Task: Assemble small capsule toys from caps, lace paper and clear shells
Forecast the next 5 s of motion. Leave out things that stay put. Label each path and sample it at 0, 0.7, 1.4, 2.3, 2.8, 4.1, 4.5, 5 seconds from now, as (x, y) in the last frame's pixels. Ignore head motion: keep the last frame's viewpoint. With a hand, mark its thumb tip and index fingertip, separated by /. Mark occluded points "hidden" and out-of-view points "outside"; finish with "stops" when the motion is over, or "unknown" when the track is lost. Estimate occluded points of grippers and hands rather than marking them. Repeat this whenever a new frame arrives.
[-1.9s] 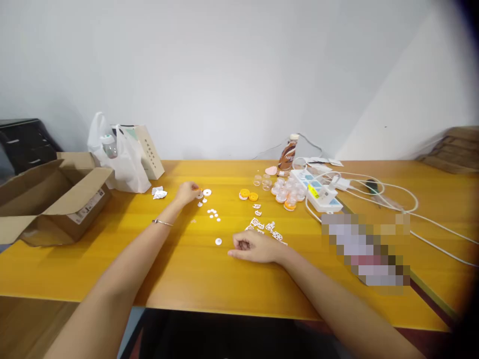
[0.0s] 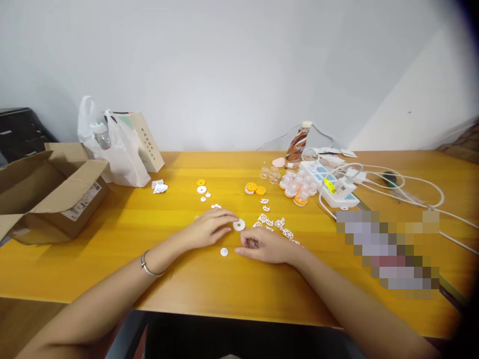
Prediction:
white round plastic base: (239, 225) (224, 253) (227, 243) (227, 243) (227, 243) (229, 243) (229, 242) (229, 237)
left hand: (230, 228)/(241, 224) (222, 262)/(229, 250) (196, 216)/(194, 215) (227, 222)/(226, 225) (227, 225)/(228, 228) (227, 244)/(228, 243) (226, 242)/(229, 242) (222, 238)/(229, 237)
right hand: (238, 251)/(251, 251) (238, 253)/(249, 252) (236, 248)/(248, 250) (227, 231)/(228, 232) (230, 229)/(231, 230) (230, 251)/(229, 235) (230, 248)/(230, 237) (230, 241)/(226, 238)

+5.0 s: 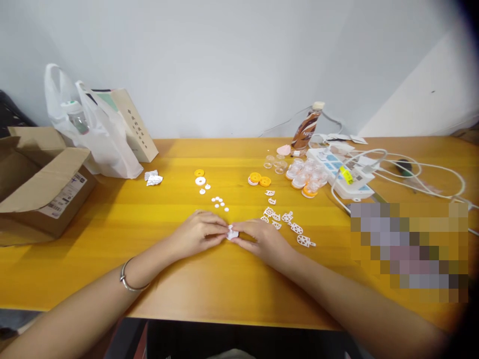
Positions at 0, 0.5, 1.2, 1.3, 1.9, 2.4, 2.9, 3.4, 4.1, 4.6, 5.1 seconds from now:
tiny white plastic gear: hidden hidden hidden hidden (213, 201) (225, 227) (228, 232) hidden hidden hidden hidden
tiny white plastic gear: hidden hidden hidden hidden hidden hidden hidden (217, 205) (227, 233) (231, 235) (231, 235)
left hand: (224, 236)/(232, 234) (224, 238)/(233, 235) (225, 239)/(230, 236) (219, 221)/(226, 216) (213, 203)/(213, 205) (225, 230)/(228, 226) (226, 238)/(230, 238) (218, 209)/(220, 204) (224, 238)/(230, 235) (224, 245)/(228, 244) (230, 237)/(234, 236)
right hand: (234, 239)/(229, 236) (233, 240)/(227, 239) (233, 241)/(230, 241) (234, 241)/(230, 240) (234, 239)/(231, 229) (234, 240)/(232, 228) (234, 241)/(232, 229) (233, 242)/(232, 227) (235, 243)/(229, 227) stops

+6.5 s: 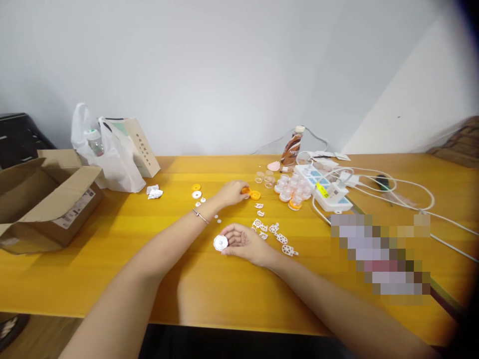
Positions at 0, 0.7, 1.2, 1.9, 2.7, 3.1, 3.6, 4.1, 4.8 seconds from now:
white round plastic base: (220, 242) (223, 235) (224, 233) (224, 238) (222, 237) (220, 238) (217, 250) stops
orange round cap: (245, 190) (210, 223) (216, 226) (221, 235) (221, 232) (220, 234) (216, 247) stops
white lace paper cutout: (288, 250) (288, 250) (288, 250) (288, 250) (288, 250) (288, 250) (286, 251) (284, 251) (262, 344)
left hand: (250, 195)/(251, 189) (207, 218)/(215, 214) (214, 234)/(220, 220) (221, 241)/(223, 235) (214, 232)/(223, 229) (220, 243)/(221, 232) (216, 254)/(224, 245) (220, 254)/(224, 241) (240, 300)/(256, 263)
right hand: (222, 255)/(222, 237) (223, 244)/(225, 229) (222, 241)/(225, 228) (224, 243)/(226, 229) (223, 240)/(220, 231) (224, 244)/(222, 230) (235, 222)/(240, 222) (282, 243)/(284, 227) (260, 228)/(263, 223)

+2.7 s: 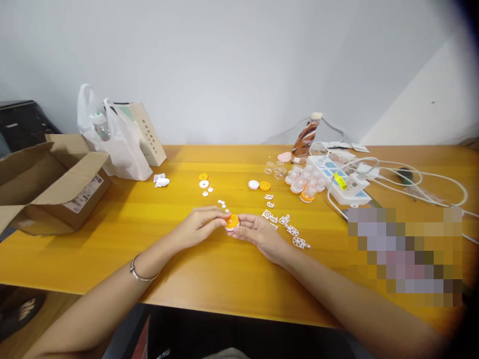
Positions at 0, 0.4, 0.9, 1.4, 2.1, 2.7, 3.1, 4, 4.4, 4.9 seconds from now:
white round plastic base: (232, 226) (230, 227) (226, 240) stops
orange round cap: (232, 221) (230, 223) (226, 236) stops
white lace paper cutout: (299, 242) (299, 242) (299, 243) (299, 243) (277, 334) hidden hidden outside (239, 205) (256, 202)
left hand: (225, 221)/(233, 218) (230, 233)/(231, 221) (225, 243)/(233, 235) (230, 243)/(234, 231) (252, 290)/(269, 254) (243, 344)/(259, 329) (240, 324)/(244, 321) outside/(258, 354) (236, 208)/(245, 202) (252, 220)/(250, 205)
right hand: (234, 229)/(230, 220) (235, 233)/(232, 220) (246, 212)/(251, 212) (295, 235)/(297, 218) (270, 219)/(274, 215) (271, 220)/(274, 216) (269, 219)/(275, 216) (246, 215)/(251, 213) (250, 212)/(247, 210) (259, 199)/(260, 199)

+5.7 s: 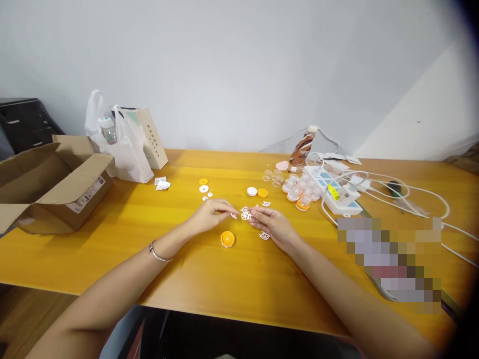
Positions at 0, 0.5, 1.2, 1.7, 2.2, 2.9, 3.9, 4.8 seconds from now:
white lace paper cutout: (245, 213) (244, 214) (245, 214) (245, 214) (246, 214) (254, 205) (242, 215) (241, 216)
left hand: (233, 213)/(240, 215) (240, 220)/(245, 214) (243, 220)/(247, 213) (247, 221)/(248, 216) (244, 218)/(250, 216) (247, 211)/(247, 213) (237, 218)/(240, 213) (242, 219)/(240, 214)
right hand: (252, 212)/(250, 210) (250, 215)/(249, 211) (252, 215)/(254, 210) (249, 217)/(257, 209) (251, 214)/(250, 213) (258, 208)/(261, 206) (247, 219)/(245, 211) (244, 222)/(244, 216)

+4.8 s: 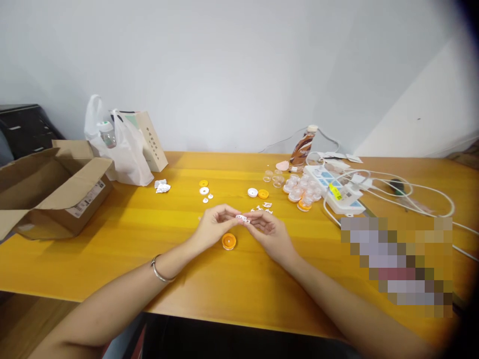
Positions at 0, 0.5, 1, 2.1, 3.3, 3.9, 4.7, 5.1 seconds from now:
orange round cap: (229, 241) (228, 242) (230, 242) (235, 241) (233, 239) (237, 232) (233, 237) (237, 233)
white lace paper cutout: (242, 218) (229, 229) (229, 237) (233, 237) (231, 233) (230, 225) stops
clear plastic dome shell: (268, 177) (268, 177) (268, 177) (273, 173) (232, 231) (229, 225) stops
left hand: (244, 221)/(241, 216) (233, 230)/(236, 228) (232, 239)/(233, 243) (278, 173)/(276, 168) (234, 240)/(238, 230) (232, 232)/(225, 221) (221, 224)/(227, 205) (225, 228)/(229, 211)
right hand: (245, 224)/(245, 218) (233, 244)/(241, 220) (230, 248)/(234, 230) (233, 248)/(231, 237) (232, 246)/(231, 236) (232, 242)/(227, 225) (233, 238)/(225, 228) (235, 236)/(228, 231)

